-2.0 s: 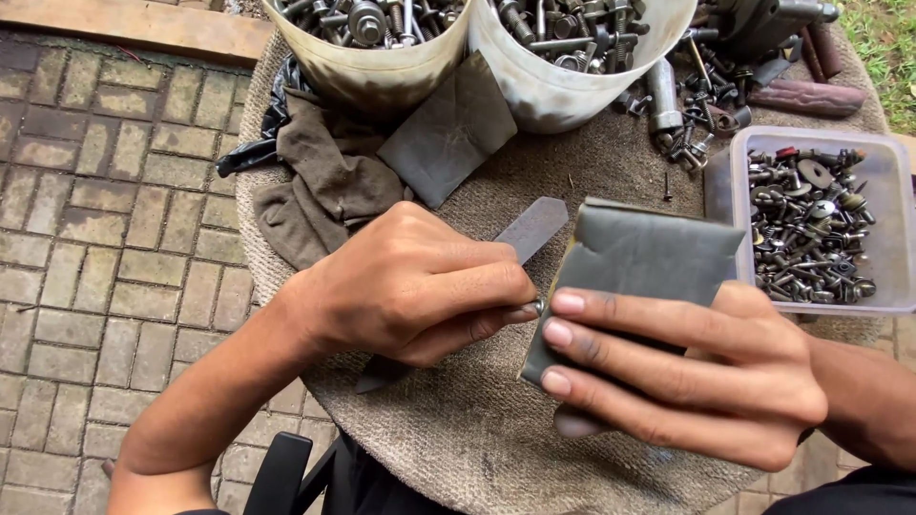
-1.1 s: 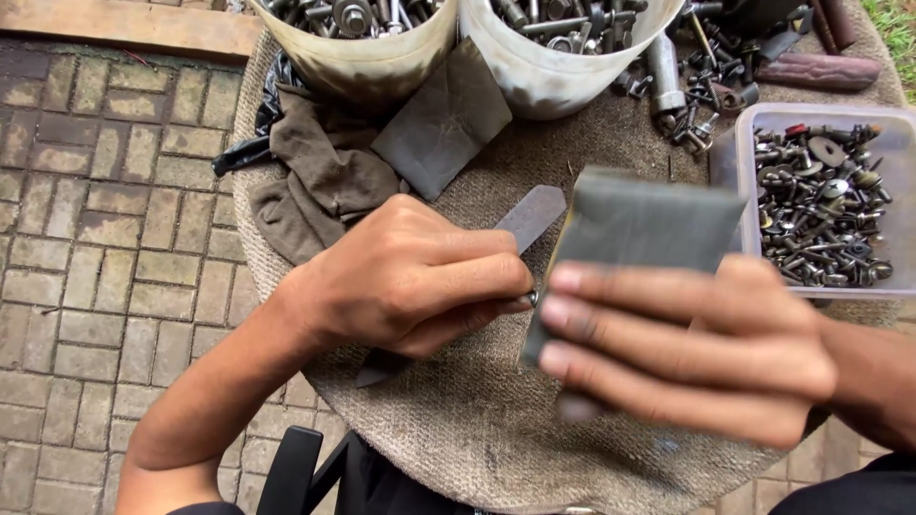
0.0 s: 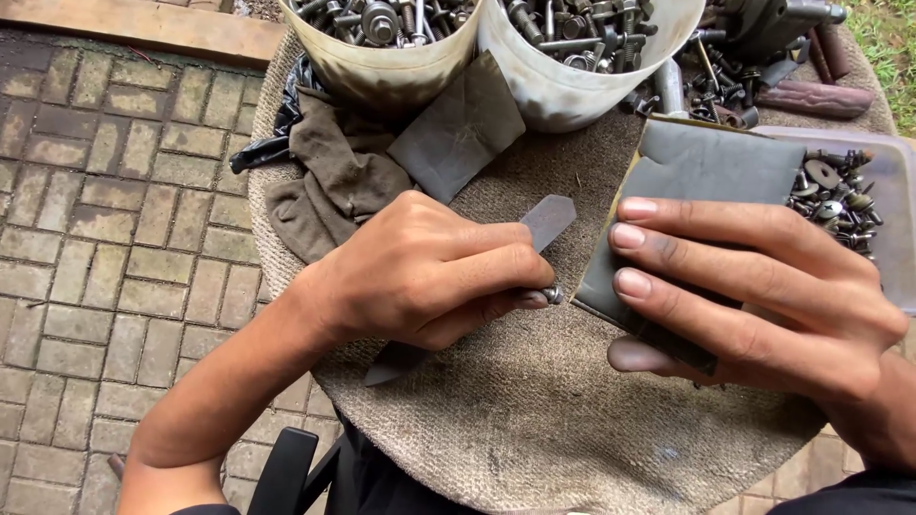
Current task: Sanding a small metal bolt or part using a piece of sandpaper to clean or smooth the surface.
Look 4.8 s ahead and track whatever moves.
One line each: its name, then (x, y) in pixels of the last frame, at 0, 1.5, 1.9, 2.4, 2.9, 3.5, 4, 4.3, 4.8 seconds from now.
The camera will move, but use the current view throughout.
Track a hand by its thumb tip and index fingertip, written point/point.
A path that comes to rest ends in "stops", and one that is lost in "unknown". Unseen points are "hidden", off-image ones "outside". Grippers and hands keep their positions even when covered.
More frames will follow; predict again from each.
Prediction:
small metal bolt: (551, 296) (554, 282) (561, 280) (559, 283) (557, 282) stops
grey sandpaper sheet with yellow backing: (690, 229) (670, 234) (684, 231) (672, 235) (664, 238) (649, 251) (655, 257) (649, 271) (651, 253)
left hand: (532, 288)/(540, 278) (529, 279)/(550, 265) (532, 271)/(556, 258) (528, 263)/(554, 262) stops
right hand: (624, 350)/(622, 276) (599, 331)/(596, 266) (605, 347)/(607, 277) (614, 356)/(601, 291) (606, 356)/(593, 298) (575, 358)/(571, 308) (583, 358)/(568, 319) (590, 376)/(570, 342) (574, 361)/(565, 314)

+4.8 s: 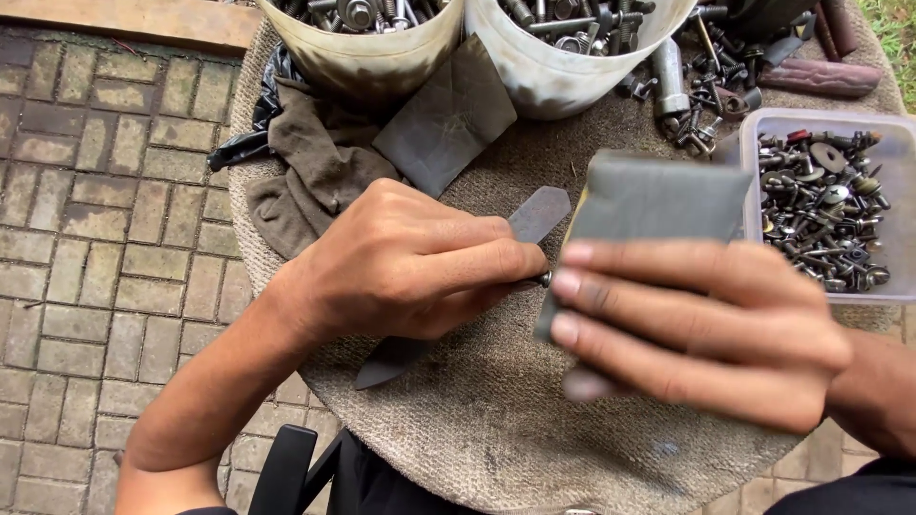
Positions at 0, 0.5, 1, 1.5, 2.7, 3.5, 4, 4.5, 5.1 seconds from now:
small metal bolt: (542, 279) (546, 280) (544, 277) (544, 281) (566, 254) stops
grey sandpaper sheet with yellow backing: (647, 250) (665, 235) (661, 233) (664, 238) (681, 161) (650, 198) (676, 170) (682, 141) (663, 235)
left hand: (516, 268)/(538, 259) (521, 270)/(542, 265) (521, 266)/(542, 265) (524, 267)/(542, 265) (580, 251)/(587, 137) (644, 116)/(646, 72) (652, 115)/(667, 37) (652, 117)/(667, 35) (670, 188)/(667, 184)
right hand: (568, 366)/(558, 317) (580, 342)/(572, 305) (573, 341)/(570, 303) (578, 347)/(570, 303) (695, 179)/(702, 74) (681, 262)/(677, 67) (696, 229)/(717, 56) (683, 218)/(718, 25) (673, 202)/(691, 171)

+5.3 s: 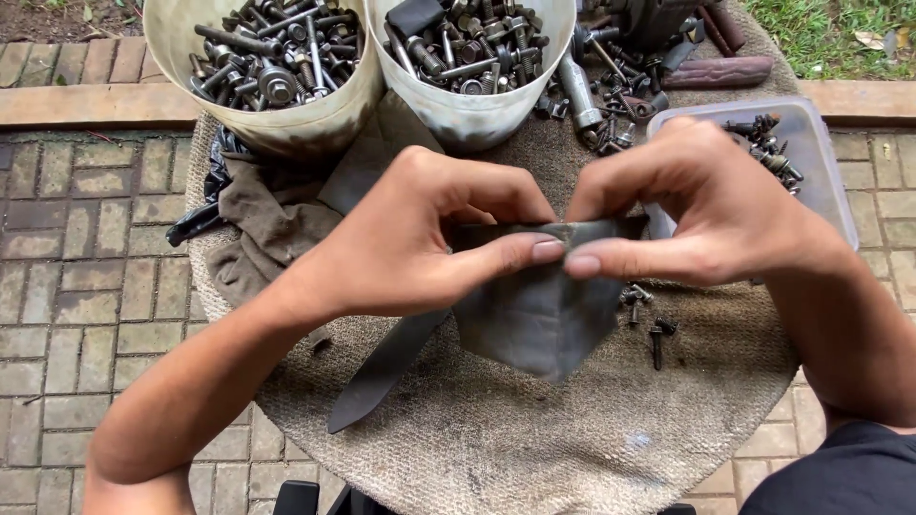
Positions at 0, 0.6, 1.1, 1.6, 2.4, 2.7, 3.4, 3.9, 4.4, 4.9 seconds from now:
small metal bolt: (514, 266) (514, 266) (514, 266) (514, 266) (514, 266) (514, 266) (473, 298) (430, 332) (529, 152) hidden
grey sandpaper sheet with yellow backing: (551, 293) (535, 284) (584, 258) (651, 181) (639, 60) (633, 62) (622, 70) (531, 184) (679, 59) (614, 170)
torn half of sandpaper: hidden hidden (494, 278) (432, 181) (520, 225) (502, 195) (498, 148) stops
left hand: (559, 251)/(556, 251) (554, 203)/(559, 214) (523, 181)/(534, 180) (414, 81)/(419, 91) (542, 212)/(512, 225) (542, 205)/(531, 215) (525, 257)/(523, 238) (429, 355)/(403, 319) (504, 173)/(522, 163) (498, 191)/(511, 179)
right hand: (567, 272)/(579, 259) (553, 234)/(590, 241) (552, 249)/(607, 227) (616, 147)/(660, 142) (655, 77)/(674, 43) (639, 91)/(666, 51) (631, 102)/(642, 63) (536, 192)/(523, 177) (614, 37)/(673, 40) (540, 227)/(529, 203)

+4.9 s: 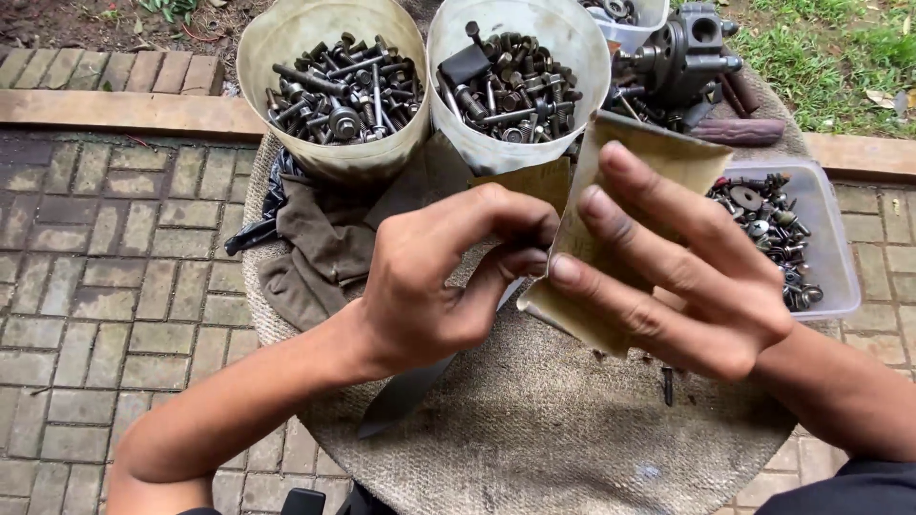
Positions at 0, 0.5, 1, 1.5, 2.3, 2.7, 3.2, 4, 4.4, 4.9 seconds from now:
grey sandpaper sheet with yellow backing: (630, 232) (610, 248) (605, 275) (577, 307) (652, 240) (652, 258) (658, 266) (632, 261) (617, 280) (648, 267)
left hand: (534, 242)/(547, 235) (522, 239)/(534, 241) (523, 244)/(538, 243) (510, 243)/(537, 244) (515, 248)/(541, 254) (523, 259)/(538, 240) (526, 260)/(539, 246) (533, 248)/(526, 258) (531, 253)/(523, 263) (517, 255)/(537, 250)
right hand: (565, 272)/(559, 253) (557, 300)/(547, 268) (538, 337)/(540, 312) (556, 337)/(512, 334) (573, 272)/(563, 277) (615, 274)/(563, 293) (642, 253)/(579, 240) (582, 292)/(540, 306) (599, 279)/(541, 289) (605, 289)/(553, 294)

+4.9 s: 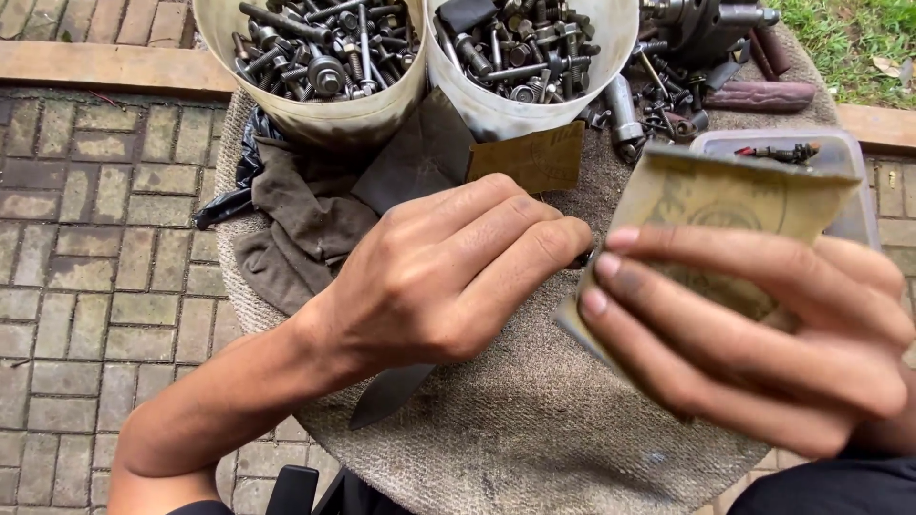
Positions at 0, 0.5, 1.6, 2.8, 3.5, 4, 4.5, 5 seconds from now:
small metal bolt: (584, 257) (583, 258) (588, 256) hidden (599, 229) (592, 233) (584, 238) (572, 200)
grey sandpaper sheet with yellow backing: (708, 257) (710, 255) (727, 264) (690, 293) (735, 198) (681, 210) (753, 274) (758, 143)
left hand: (561, 244)/(578, 234) (566, 239)/(574, 234) (566, 241)/(571, 230) (574, 262)/(578, 248) (591, 248)/(598, 208) (585, 253)/(592, 223) (590, 247)/(577, 215) (584, 225)/(558, 183)
right hand: (649, 280)/(587, 284) (634, 301)/(578, 305) (670, 288)/(598, 293) (669, 275)/(599, 265) (635, 240)/(659, 210) (603, 260)/(597, 239) (773, 330)/(723, 299) (643, 217)/(628, 158)

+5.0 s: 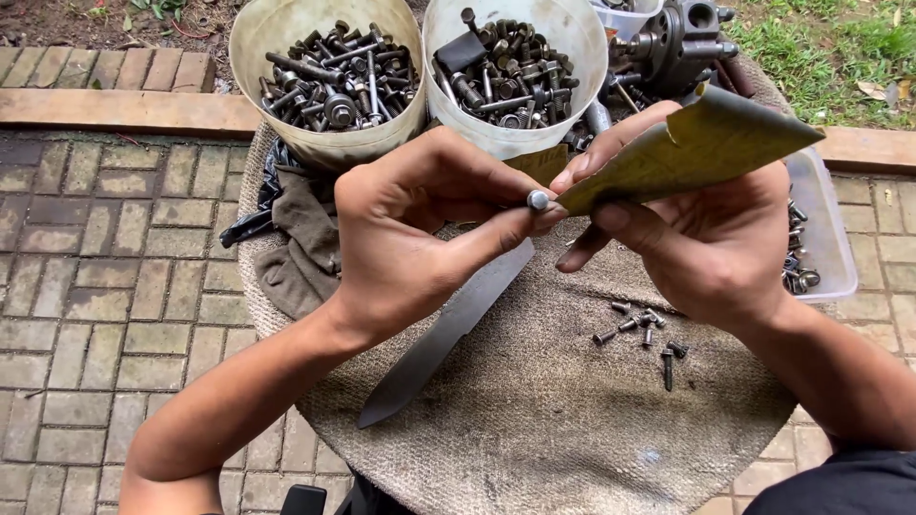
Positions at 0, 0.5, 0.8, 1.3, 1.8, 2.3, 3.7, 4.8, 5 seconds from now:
small metal bolt: (538, 200) (552, 205) (555, 213) (547, 232) stops
grey sandpaper sheet with yellow backing: (687, 150) (722, 220) (645, 276) (619, 296) (619, 296) (614, 301) (614, 292) (622, 296) (616, 302)
left hand: (550, 221)/(525, 186) (560, 226)/(542, 190) (556, 227)/(542, 200) (554, 237)/(548, 214) (552, 242)/(543, 221) (552, 239)/(538, 227) (553, 239)/(539, 224) (554, 237)/(549, 223) (556, 238)/(551, 224)
right hand: (601, 215)/(587, 167) (626, 204)/(630, 194) (590, 258)/(580, 232) (582, 275)/(559, 272) (582, 270)/(558, 275) (572, 277)/(553, 276) (566, 269)/(552, 264) (579, 276)/(555, 272) (575, 280)/(552, 279)

